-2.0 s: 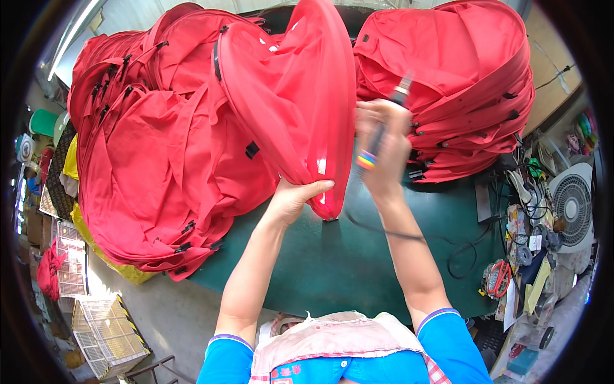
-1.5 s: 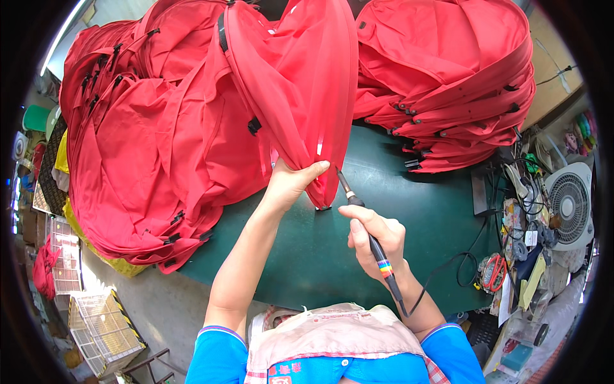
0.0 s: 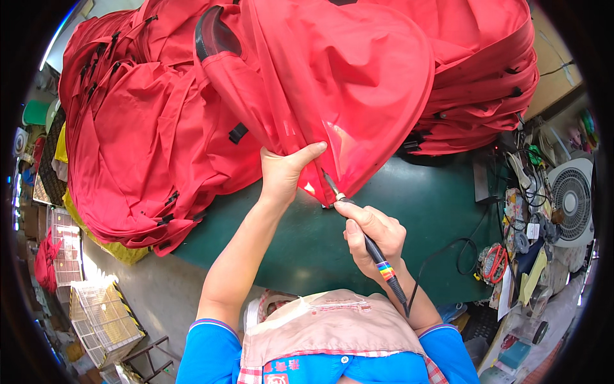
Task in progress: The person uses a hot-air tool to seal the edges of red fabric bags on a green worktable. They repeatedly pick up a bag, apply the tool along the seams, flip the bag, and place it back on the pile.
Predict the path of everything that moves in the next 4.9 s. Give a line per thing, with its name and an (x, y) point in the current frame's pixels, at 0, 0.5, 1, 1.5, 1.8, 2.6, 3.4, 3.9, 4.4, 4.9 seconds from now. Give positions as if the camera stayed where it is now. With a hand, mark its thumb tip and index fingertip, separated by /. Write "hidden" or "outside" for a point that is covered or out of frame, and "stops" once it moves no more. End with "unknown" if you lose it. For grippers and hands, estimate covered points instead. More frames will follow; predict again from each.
soldering iron with rainbow band: (367, 240) (461, 140) outside (361, 41) (397, 88) (358, 220) (380, 112) (356, 234) (359, 217) (408, 186)
red fabric canopy with bear print: (321, 91) (315, 96) (277, 99) (280, 71) (285, 73) (300, 75) (284, 79) (323, 68) (320, 71) (319, 78)
left hand: (322, 145)/(304, 122) (323, 163)/(309, 139) (180, 176)/(172, 161) (252, 133)/(267, 118) (312, 156)/(299, 129) (314, 153)/(303, 132) (276, 155)/(276, 146) (312, 132)/(312, 131) (315, 133)/(312, 134) (306, 146)/(299, 144)
right hand: (347, 220)/(339, 203) (442, 123)/(409, 126) outside (333, 42)/(352, 16) (380, 80)/(391, 68) (339, 191)/(327, 178) (352, 102)/(360, 96) (340, 212)/(326, 197) (339, 194)/(326, 184) (396, 169)/(370, 171)

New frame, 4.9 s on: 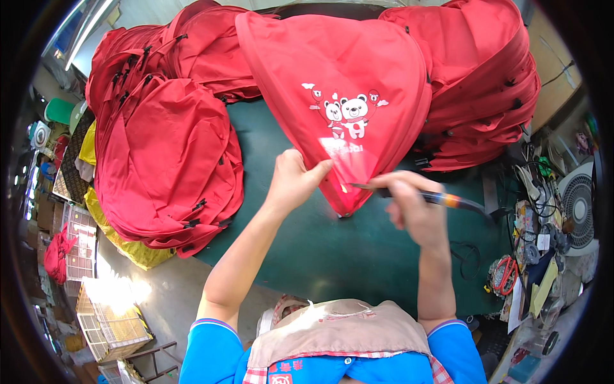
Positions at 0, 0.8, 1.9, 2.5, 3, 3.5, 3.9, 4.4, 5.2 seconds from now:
soldering iron with rainbow band: (414, 195) (490, 227) (255, 164) (376, 155) (323, 168) (446, 193) (377, 120) (400, 217) (376, 179)
red fabric canopy with bear print: (338, 101) (463, 56) (470, 48) stops
red fabric canopy with bear print: (168, 163) (168, 163) (162, 120) (238, 104) (218, 129) (260, 89) (297, 92) (296, 102) (300, 106)
left hand: (326, 161)/(320, 160) (512, 100)/(502, 101) (231, 177)/(197, 165) (279, 159)/(266, 158) (321, 222)/(311, 200) (223, 207)/(210, 172) (325, 160)/(323, 140) (337, 162)/(331, 146) (344, 177)/(338, 159)
right hand: (404, 180)/(382, 182) (494, 221)/(480, 210) (220, 171)/(228, 148) (348, 141)/(364, 139) (279, 176)/(308, 158) (383, 147)/(448, 172) (350, 110)/(371, 110) (384, 198)/(378, 179) (353, 166)/(364, 158)

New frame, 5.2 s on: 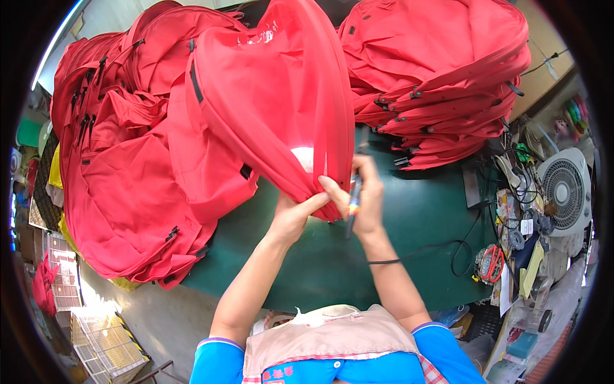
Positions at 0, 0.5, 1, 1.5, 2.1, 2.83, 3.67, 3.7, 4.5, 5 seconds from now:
soldering iron with rainbow band: (357, 187) (360, 198) (355, 198) (369, 252) (445, 159) (422, 10) (407, 203) (388, 227) (346, 248) (367, 133)
red fabric canopy with bear print: (269, 110) (305, 129) (318, 124) (324, 128) (264, 142) (216, 97) (263, 123) (264, 120) (256, 130) (243, 133)
left hand: (323, 187)/(314, 166) (288, 183)/(273, 160) (287, 182)/(269, 155) (315, 168)/(299, 145) (316, 185)/(298, 158) (290, 181)/(262, 148) (303, 179)/(294, 157) (303, 179)/(294, 159) (318, 184)/(312, 170) (271, 183)/(269, 172)
right hand: (331, 175)/(343, 165) (336, 182)/(355, 173) (336, 183)/(353, 172) (349, 235)/(342, 219) (405, 142)/(386, 147) outside (375, 176)/(384, 157) (362, 205)/(369, 179) (330, 229)/(319, 221) (351, 119)/(352, 112)

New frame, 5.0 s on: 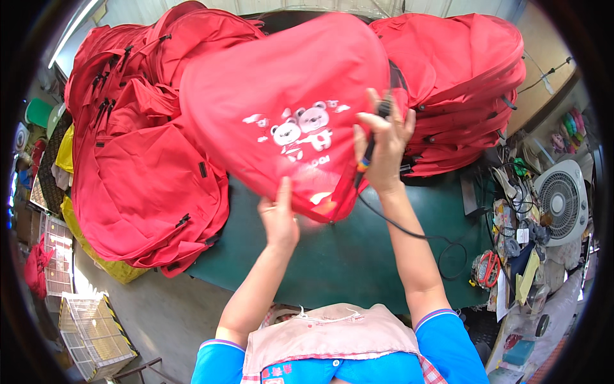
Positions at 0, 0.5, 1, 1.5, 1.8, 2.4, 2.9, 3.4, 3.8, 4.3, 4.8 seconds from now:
soldering iron with rainbow band: (373, 137) (360, 249) (353, 230) (446, 217) (478, 234) (491, 206) (434, 156) (251, 165) (266, 180) (410, 119) (379, 117)
red fabric canopy with bear print: (293, 110) (338, 114) (339, 113) (346, 111) (373, 72) (439, 52) (422, 59) stops
red fabric canopy with bear print: (149, 192) (149, 192) (149, 192) (149, 192) (149, 192) (149, 192) (149, 194) (102, 187) (149, 175) (278, 70) (291, 104)
left hand: (285, 179)/(283, 170) (322, 151)/(318, 148) (322, 156)/(316, 152) (323, 139)/(306, 128) (377, 104)/(367, 104) (475, 102)/(471, 88) (128, 257)/(121, 263) (215, 175)/(166, 157) (255, 252)/(229, 233) (252, 146)/(247, 134) (322, 176)/(313, 155)
right hand: (359, 125)/(361, 118) (343, 230)/(333, 216) (335, 212)/(329, 200) (445, 205)/(425, 196) (479, 226)/(476, 220) (500, 219)/(496, 209) (450, 160)/(437, 141) (209, 178)/(225, 155) (221, 182)/(243, 174) (380, 98)/(404, 109) (360, 107)/(374, 105)

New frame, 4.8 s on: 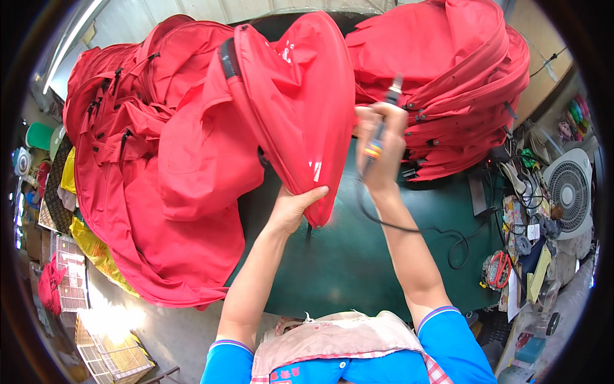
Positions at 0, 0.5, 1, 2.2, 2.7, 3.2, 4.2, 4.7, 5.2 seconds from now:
soldering iron with rainbow band: (382, 125) (369, 234) (371, 233) (421, 241) (377, 254) (362, 55) (335, 114) (383, 243) (356, 242)
red fabric canopy with bear print: (288, 115) (290, 117) (294, 121) (319, 129) (333, 129) (315, 180) (281, 119) (295, 118) (310, 113)
left hand: (326, 188)/(317, 164) (322, 182)/(315, 167) (335, 195)/(328, 181) (330, 188)/(309, 163) (348, 186)/(333, 166) (341, 298)/(331, 238) (327, 193)/(313, 165) (316, 190)/(311, 173) (321, 188)/(318, 179)
right hand: (361, 114)/(377, 112) (363, 220)/(351, 209) (355, 205)/(347, 198) (422, 245)/(415, 214) (358, 233)/(352, 223) (339, 67)/(336, 42) (305, 118)/(315, 92) (360, 229)/(359, 206) (341, 221)/(333, 209)

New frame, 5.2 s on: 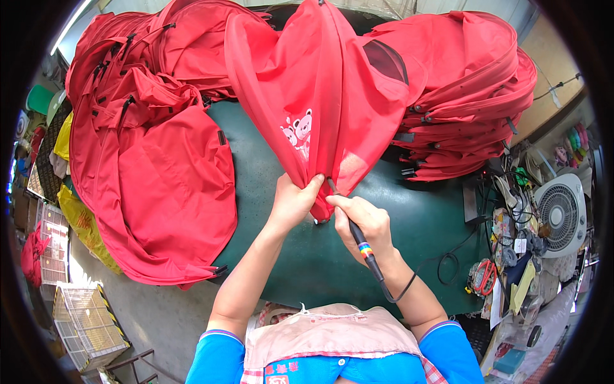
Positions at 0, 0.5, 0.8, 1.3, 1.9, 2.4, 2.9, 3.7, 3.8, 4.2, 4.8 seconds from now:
soldering iron with rainbow band: (353, 228) (374, 152) (409, 197) (348, 238) (355, 235) (417, 202) (464, 233) (453, 218) (439, 207) (384, 211) (290, 225)
red fabric canopy with bear print: (319, 101) (303, 110) (318, 106) (341, 104) (339, 106) (338, 112) (379, 65) (431, 50) stops
red fabric canopy with bear print: (165, 197) (165, 197) (165, 197) (165, 197) (165, 197) (165, 197) (165, 197) (165, 197) (165, 197) (141, 202) (192, 173)
left hand: (320, 175)/(317, 166) (310, 180)/(305, 171) (303, 169)/(302, 160) (320, 159)/(317, 153) (320, 161)/(319, 154) (317, 166)/(314, 161) (383, 86)/(375, 93) (276, 167)/(248, 147) (156, 229)/(136, 232) (155, 260)/(132, 268) (310, 278)/(290, 261)
right hand: (340, 207)/(333, 194) (355, 141)/(362, 134) (380, 186)/(396, 167) (337, 225)/(326, 215) (337, 220)/(331, 213) (399, 190)/(379, 191) (464, 222)/(450, 212) (463, 214)/(448, 204) (449, 202)/(432, 194) (374, 201)/(363, 185) (251, 225)/(271, 213)

